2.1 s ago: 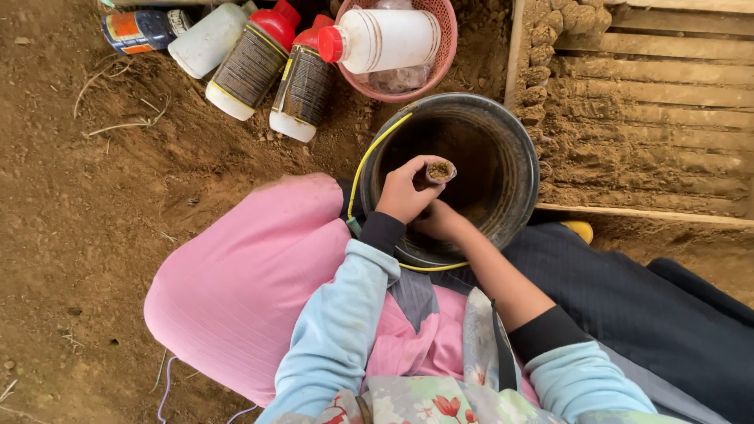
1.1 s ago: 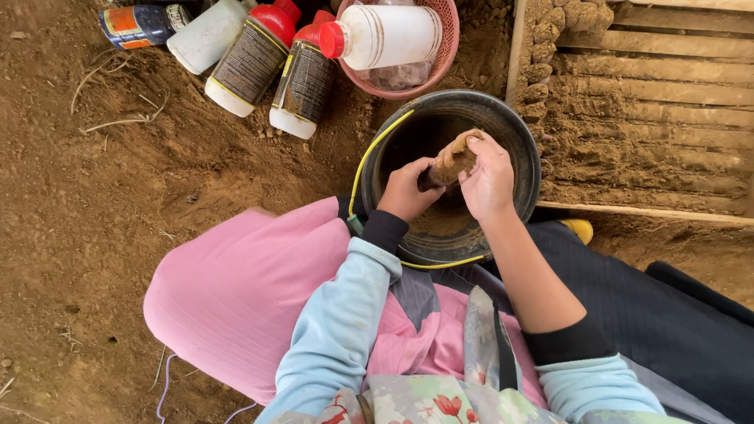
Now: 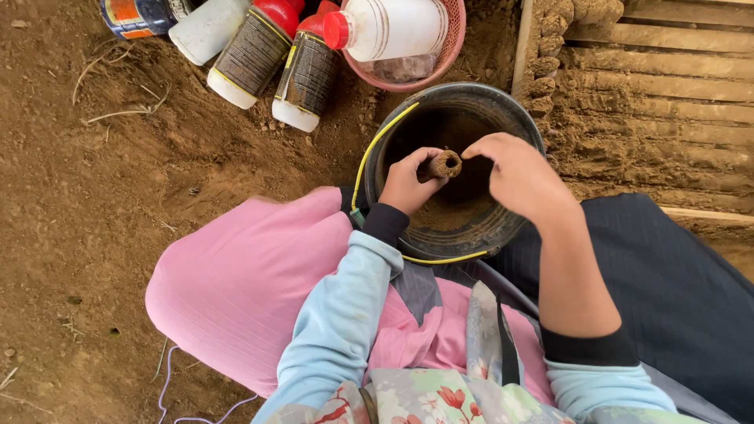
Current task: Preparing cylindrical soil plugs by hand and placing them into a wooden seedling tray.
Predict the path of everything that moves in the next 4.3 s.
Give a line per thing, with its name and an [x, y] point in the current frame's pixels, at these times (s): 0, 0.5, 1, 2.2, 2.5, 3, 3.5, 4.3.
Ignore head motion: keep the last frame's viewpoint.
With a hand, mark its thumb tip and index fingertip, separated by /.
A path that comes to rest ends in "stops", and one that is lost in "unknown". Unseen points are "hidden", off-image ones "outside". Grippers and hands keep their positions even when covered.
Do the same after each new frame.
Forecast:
left hand: [445, 179]/[444, 156] [448, 178]/[444, 154] [446, 175]/[443, 152] [446, 165]/[445, 141] [449, 170]/[446, 145] [449, 173]/[444, 146] [452, 169]/[442, 146] [437, 172]/[438, 147]
right hand: [499, 165]/[465, 153] [417, 215]/[413, 211] [497, 114]/[484, 121] [478, 140]/[479, 109] [438, 207]/[455, 194] [451, 189]/[447, 184] [471, 157]/[467, 139] [463, 180]/[438, 133]

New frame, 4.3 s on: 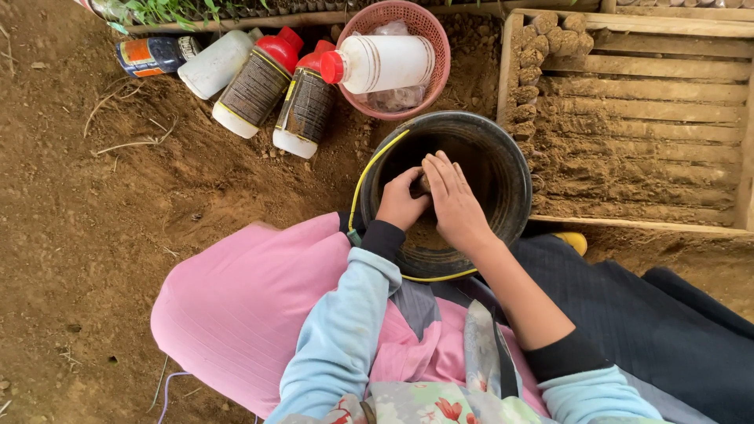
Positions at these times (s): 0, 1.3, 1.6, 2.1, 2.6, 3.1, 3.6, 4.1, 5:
soil-filled plastic sleeve: [423, 184] [564, 157] [534, 197] [518, 214] [534, 208] [534, 208] hidden hidden hidden
small clear plastic seedling sleeve: hidden hidden hidden hidden hidden hidden [422, 197] [426, 199] [438, 192]
left hand: [429, 194]/[428, 171] [444, 197]/[448, 169] [447, 197]/[452, 173] [446, 205]/[451, 180] [408, 177]/[412, 165] [381, 166]/[397, 166] [405, 198]/[415, 175] [419, 203]/[418, 181] [425, 184]/[415, 159]
right hand: [453, 201]/[426, 158] [554, 177]/[553, 150] [527, 212]/[530, 195] [527, 228]/[520, 209] [530, 190]/[522, 184] [416, 206]/[411, 186] [429, 191]/[433, 192] [437, 182]/[442, 196] [444, 182]/[458, 194]

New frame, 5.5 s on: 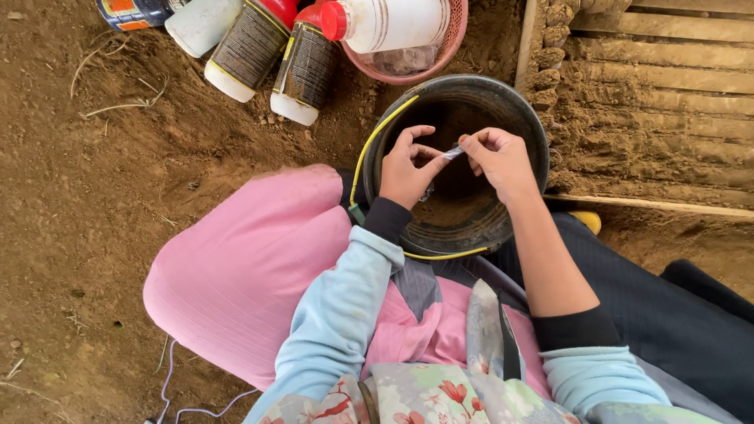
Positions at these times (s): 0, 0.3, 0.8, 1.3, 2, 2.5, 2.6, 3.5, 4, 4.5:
small clear plastic seedling sleeve: [452, 153] [451, 150] [449, 159] [445, 164] [441, 161] [452, 159] [454, 159] [435, 137] [431, 137] [432, 147]
left hand: [444, 159]/[431, 133] [444, 160]/[430, 134] [446, 169]/[443, 137] [433, 151]/[433, 136] [431, 150]/[428, 136] [450, 171]/[441, 137] [448, 172]/[443, 136] [419, 144]/[426, 131] [417, 144]/[428, 129] [419, 151]/[430, 142]
right hand: [464, 138]/[468, 149] [466, 147]/[466, 156] [450, 163]/[456, 162] [468, 154]/[466, 159] [450, 166]/[453, 162] [461, 160]/[464, 162] [459, 163]/[462, 164] [435, 193]/[422, 172] [458, 170]/[442, 147] [457, 198]/[445, 192]

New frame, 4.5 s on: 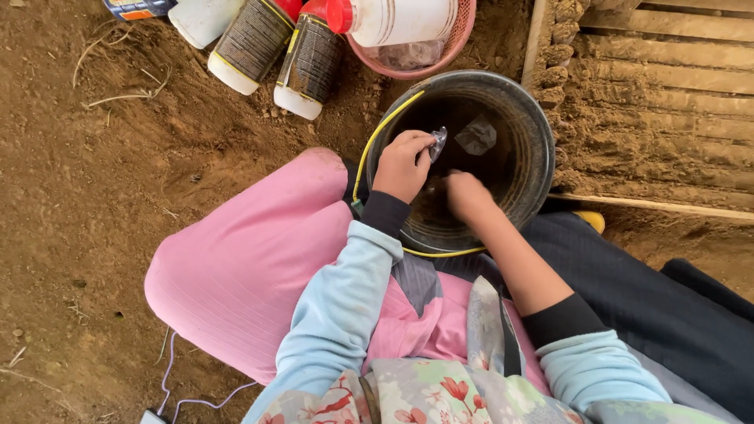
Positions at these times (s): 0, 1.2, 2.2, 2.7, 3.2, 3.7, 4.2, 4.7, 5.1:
small clear plastic seedling sleeve: [437, 144] [439, 151] [442, 157] [441, 163] [442, 163] [441, 160] [442, 159] [440, 164] [442, 166]
left hand: [424, 147]/[435, 138] [430, 158]/[439, 146] [444, 168]/[442, 148] [441, 168]/[444, 152] [439, 169]/[445, 152] [440, 168]/[445, 151] [440, 166]/[446, 147] [440, 169]/[446, 151] [441, 171]/[447, 154]
right hand: [459, 196]/[447, 190] [470, 161]/[468, 150] [448, 168]/[442, 152] [467, 189]/[460, 176] [461, 184]/[457, 174] [455, 170]/[450, 157] [471, 156]/[460, 145] [458, 200]/[449, 189] [435, 209]/[437, 191]

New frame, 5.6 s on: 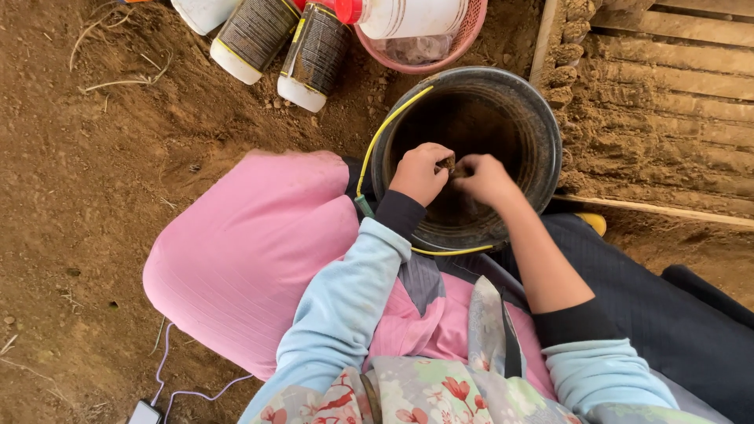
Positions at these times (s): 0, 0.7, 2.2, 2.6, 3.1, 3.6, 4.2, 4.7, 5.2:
small clear plastic seedling sleeve: [447, 165] [446, 161] [445, 156] [452, 148] [459, 155] [458, 159] [446, 145] [437, 147] [444, 149]
left hand: [444, 168]/[451, 151] [445, 170]/[450, 149] [446, 163]/[453, 145] [449, 158]/[453, 137] [457, 163]/[467, 144] [447, 172]/[464, 124] [446, 156]/[447, 132] stops
right hand: [456, 186]/[456, 175] [458, 165]/[451, 152] [462, 162]/[458, 145] [466, 152]/[468, 139] [468, 154]/[463, 140] [467, 159]/[471, 140] [475, 144]/[470, 133] [427, 212]/[421, 207] [489, 111]/[483, 107]

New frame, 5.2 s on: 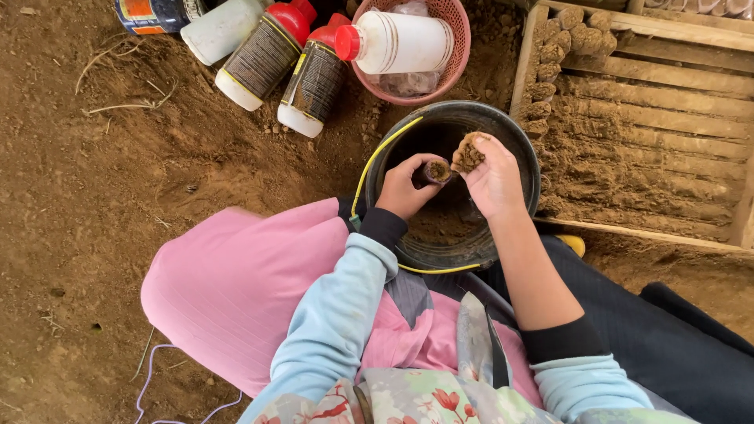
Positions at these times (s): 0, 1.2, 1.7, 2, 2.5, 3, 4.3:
small clear plastic seedling sleeve: [436, 172] [438, 171] [435, 172] [435, 173] [431, 169] [431, 168] [419, 171]
left hand: [442, 180]/[441, 159] [438, 181]/[438, 157] [441, 180]/[439, 156] [439, 182]/[439, 156] [439, 178]/[436, 152] [439, 179]/[434, 156] [430, 177]/[418, 139]
right hand: [476, 139]/[471, 136] [465, 156]/[444, 158] [449, 171]/[436, 172] [447, 170]/[435, 173] [428, 205]/[430, 184] [422, 218]/[420, 212] [418, 193]/[416, 144]

